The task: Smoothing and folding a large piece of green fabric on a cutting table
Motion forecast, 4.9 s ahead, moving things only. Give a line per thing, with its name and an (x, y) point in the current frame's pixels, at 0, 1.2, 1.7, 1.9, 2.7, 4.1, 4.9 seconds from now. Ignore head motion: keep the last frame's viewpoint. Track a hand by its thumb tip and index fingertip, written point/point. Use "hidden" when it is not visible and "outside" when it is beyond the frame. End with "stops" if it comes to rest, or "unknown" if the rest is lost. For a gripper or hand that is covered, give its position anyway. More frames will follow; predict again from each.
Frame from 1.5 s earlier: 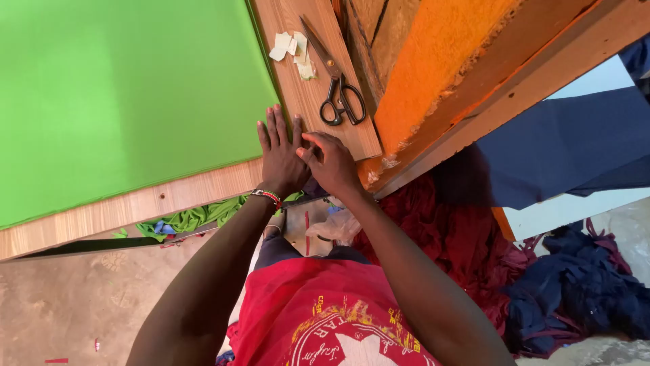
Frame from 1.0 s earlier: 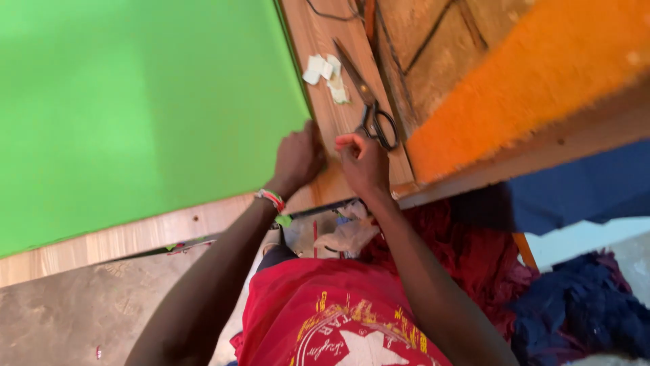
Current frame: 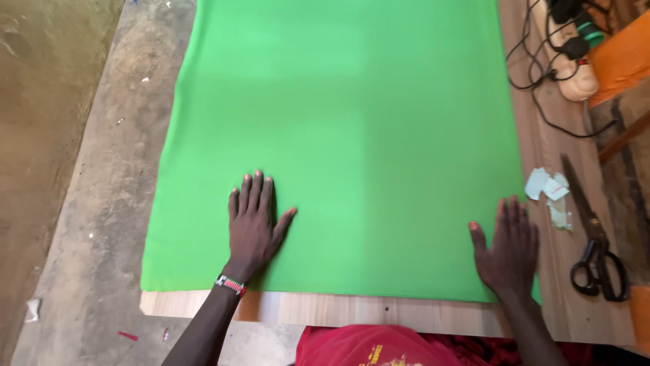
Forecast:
left hand: (292, 210)/(268, 178) (238, 240)/(208, 208) (242, 245)/(205, 208) (267, 209)/(235, 176) (373, 193)/(351, 144) (256, 315)/(243, 276) (34, 266)/(45, 251)
right hand: (474, 227)/(505, 201) (480, 231)/(519, 212) (477, 233)/(515, 212) (477, 233)/(518, 212) (477, 232)/(517, 210) (374, 287)/(386, 274) (162, 243)/(210, 249)

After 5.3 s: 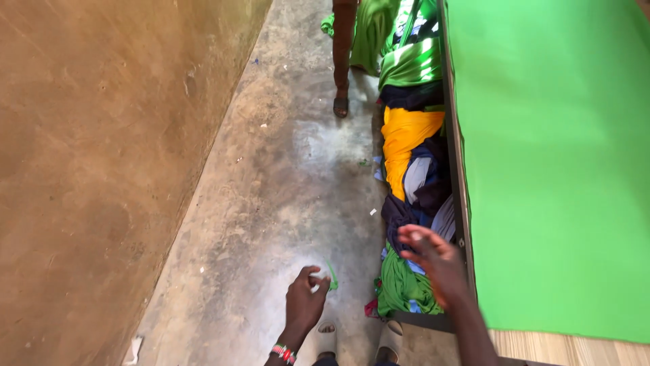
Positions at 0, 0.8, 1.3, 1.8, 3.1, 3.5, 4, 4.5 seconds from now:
large green fabric sheet: hidden (390, 197) (327, 236) (345, 215) (370, 224) (355, 241) (293, 188) (371, 247)
left hand: (328, 278)/(321, 271) (399, 308)/(396, 293) (296, 291)/(290, 287) (244, 322)/(237, 334) (297, 312)/(301, 323) (248, 298)/(239, 324) (301, 302)/(286, 325) (290, 312)/(278, 336)
right hand: (415, 237)/(405, 231) (404, 242)/(401, 252) (369, 303)/(376, 296) (428, 308)/(418, 316) (443, 324)/(463, 327) (427, 337)/(435, 335) outside (429, 346)/(432, 340)

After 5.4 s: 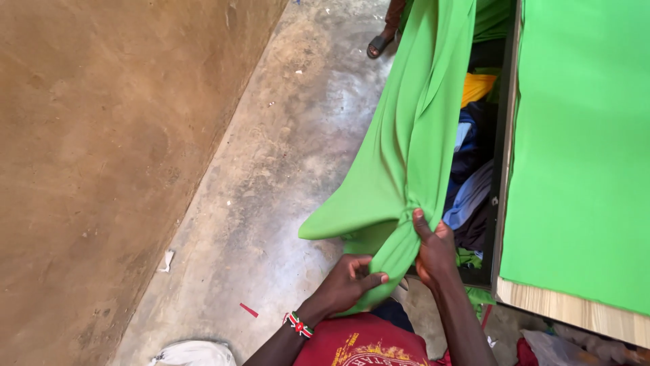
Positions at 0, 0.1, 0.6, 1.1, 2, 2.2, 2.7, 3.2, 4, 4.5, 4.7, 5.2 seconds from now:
large green fabric sheet: (406, 153) (407, 151) (427, 97) (404, 143) (412, 131) (406, 124) (422, 133) (429, 139) (375, 119) (373, 128) (406, 146) (414, 139)
left hand: (388, 277)/(387, 279) (378, 269)/(365, 273) (357, 263)/(355, 271) (389, 272)/(364, 276) (415, 271)/(403, 266) (414, 271)/(392, 274) (403, 223)/(387, 220) (303, 195)/(312, 197) (382, 194)/(384, 207) (380, 187)/(377, 196) (385, 203)/(381, 204) (399, 217)/(401, 211)
right hand: (416, 211)/(415, 211) (423, 203)/(427, 203) (435, 144)/(432, 149) (394, 222)/(408, 238) (412, 209)/(409, 220) (420, 207)/(423, 213) (444, 201)/(441, 192) (525, 214)/(516, 214) (380, 221)/(382, 224) (401, 259)/(397, 256) (429, 239)/(427, 241) (406, 217)/(412, 210)

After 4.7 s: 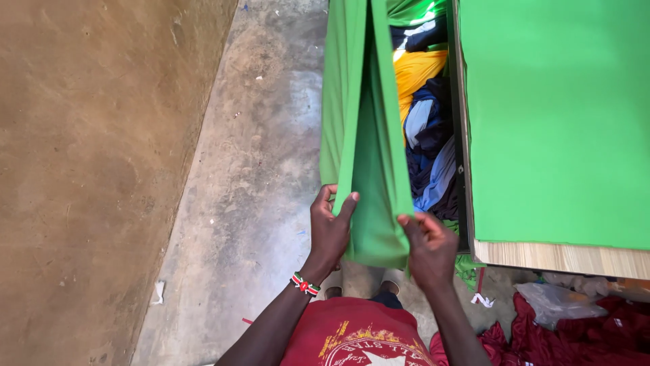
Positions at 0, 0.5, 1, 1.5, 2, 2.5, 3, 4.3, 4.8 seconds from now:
large green fabric sheet: (364, 132) (369, 125) (361, 117) (342, 125) (343, 124) (345, 122) (347, 99) (317, 37) (256, 10)
left hand: (354, 192)/(351, 193) (369, 202)/(370, 197) (363, 206)/(362, 210) (354, 214)/(352, 211) (349, 214)/(354, 214) (354, 220)/(354, 223) (350, 210)/(345, 206) unknown
right hand: (403, 218)/(402, 220) (376, 201)/(381, 193) (376, 214)/(381, 203) (359, 224)/(363, 215) (355, 231)/(356, 224) (355, 244)/(351, 238) (373, 187)/(360, 186) (347, 94)/(323, 110) (309, 131)/(307, 133)

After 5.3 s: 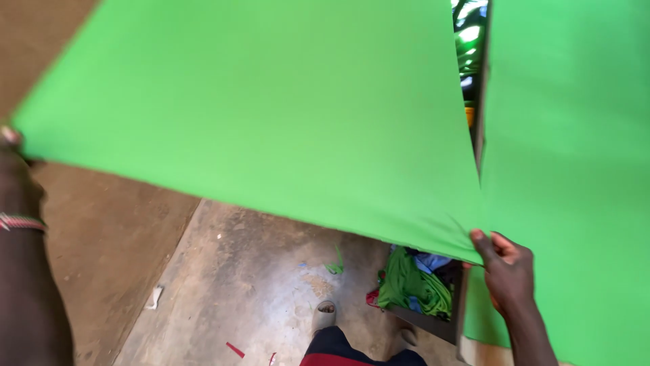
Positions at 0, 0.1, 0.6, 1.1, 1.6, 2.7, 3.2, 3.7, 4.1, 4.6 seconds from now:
large green fabric sheet: (284, 107) (328, 125) (543, 183) outside outside outside outside outside outside outside
left hand: (37, 149)/(45, 149) (78, 170)/(74, 171) (303, 239)/(300, 248) (431, 253)/(430, 257) (443, 240)/(441, 243) (440, 257)/(432, 260) (439, 288)/(431, 291) (453, 310)/(447, 311) (460, 320)/(456, 326) (453, 321)/(449, 323)
right hand: (475, 233)/(490, 232) (526, 252)/(529, 248) outside outside outside outside outside outside outside outside

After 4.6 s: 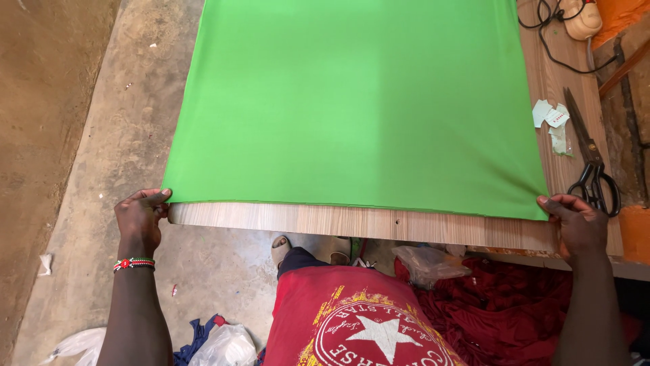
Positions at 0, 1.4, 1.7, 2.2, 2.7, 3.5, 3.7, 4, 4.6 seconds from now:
large green fabric sheet: (355, 107) (357, 105) (358, 102) (356, 104) (357, 104) (358, 101) (359, 99) (360, 99) (349, 62)
left hand: (169, 192)/(161, 194) (171, 196)/(163, 197) (171, 198)/(163, 199) (171, 198)/(160, 202) (170, 199)/(162, 201) (166, 196)/(161, 205) (161, 176)/(155, 188) (292, 123)/(273, 104) (429, 173)/(413, 126)
right hand: (542, 202)/(551, 201) (535, 200)/(544, 205) (538, 202)/(548, 203) (538, 202)/(546, 205) (534, 206)/(543, 195) (536, 203)/(525, 194) (537, 203)/(526, 193) (537, 203)/(526, 193) (527, 200)/(517, 190)

